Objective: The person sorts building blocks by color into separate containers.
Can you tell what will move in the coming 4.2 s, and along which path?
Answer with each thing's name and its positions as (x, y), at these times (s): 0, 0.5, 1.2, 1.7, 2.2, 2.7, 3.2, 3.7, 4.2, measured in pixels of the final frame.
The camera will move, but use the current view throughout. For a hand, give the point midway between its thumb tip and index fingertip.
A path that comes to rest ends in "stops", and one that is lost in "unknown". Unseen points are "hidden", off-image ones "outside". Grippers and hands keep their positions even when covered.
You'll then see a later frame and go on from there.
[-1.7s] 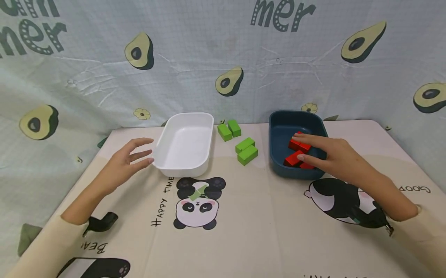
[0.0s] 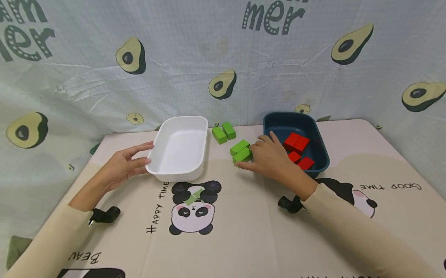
green block: (242, 156) (240, 156) (226, 166) (227, 167) (226, 166) (226, 167) (225, 168) (218, 167) (217, 166)
right hand: (242, 158) (240, 161) (223, 164) (224, 165) (224, 165) (224, 166) (223, 167) (216, 165) (215, 165)

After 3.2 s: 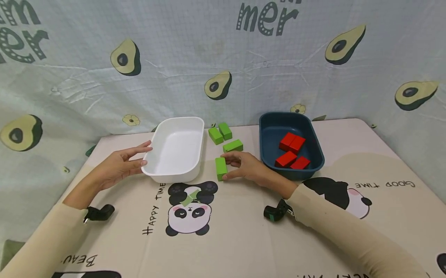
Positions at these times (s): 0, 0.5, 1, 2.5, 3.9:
green block: (221, 168) (214, 167) (213, 167) (202, 164) (188, 154)
right hand: (219, 168) (213, 166) (211, 166) (201, 163) (187, 153)

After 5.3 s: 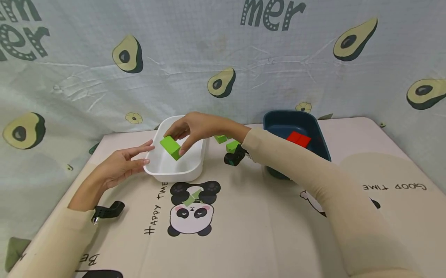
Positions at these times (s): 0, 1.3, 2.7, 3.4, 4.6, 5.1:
green block: (171, 148) (167, 143) (176, 158) stops
right hand: (169, 146) (165, 142) (170, 148) (192, 144) (208, 144) (221, 144)

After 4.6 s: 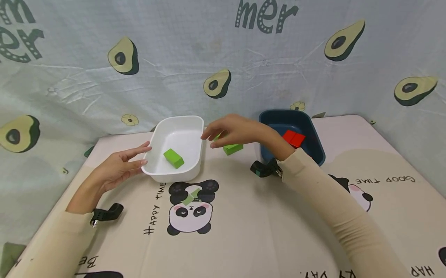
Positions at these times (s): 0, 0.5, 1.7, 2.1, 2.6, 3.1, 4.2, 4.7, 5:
green block: (233, 148) (233, 148) (232, 148) (231, 148) (227, 149) (217, 155) (213, 160) stops
right hand: (204, 144) (217, 144) (231, 144) (230, 145) (226, 152) (215, 153) (210, 159) stops

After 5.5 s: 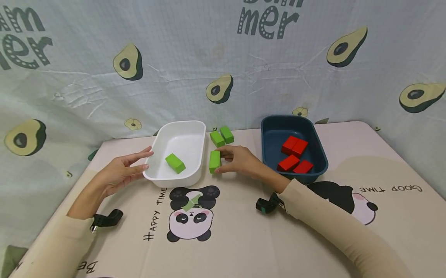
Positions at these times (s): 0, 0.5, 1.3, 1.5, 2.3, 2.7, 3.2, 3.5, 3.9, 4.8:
green block: (215, 161) (215, 159) (212, 157) (211, 156) (204, 155) (203, 153) (197, 149) (192, 146) (186, 145) (175, 141)
right hand: (212, 161) (212, 159) (210, 156) (209, 156) (202, 154) (202, 153) (195, 149) (189, 146) (183, 145) (173, 141)

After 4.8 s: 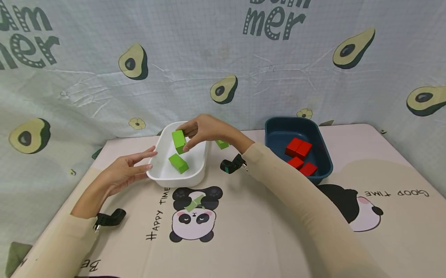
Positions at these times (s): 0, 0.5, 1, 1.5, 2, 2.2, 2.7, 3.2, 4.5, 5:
green block: (179, 141) (178, 142) (177, 141) (178, 141) (179, 148) (180, 148) (187, 152) stops
green block: (231, 134) (231, 134) (231, 134) (231, 134) (231, 134) (231, 134) (231, 134) (231, 134) (228, 136) (229, 143)
right hand: (177, 142) (177, 141) (174, 141) (175, 140) (176, 146) (177, 147) (177, 147) (189, 132) (225, 134) (225, 141)

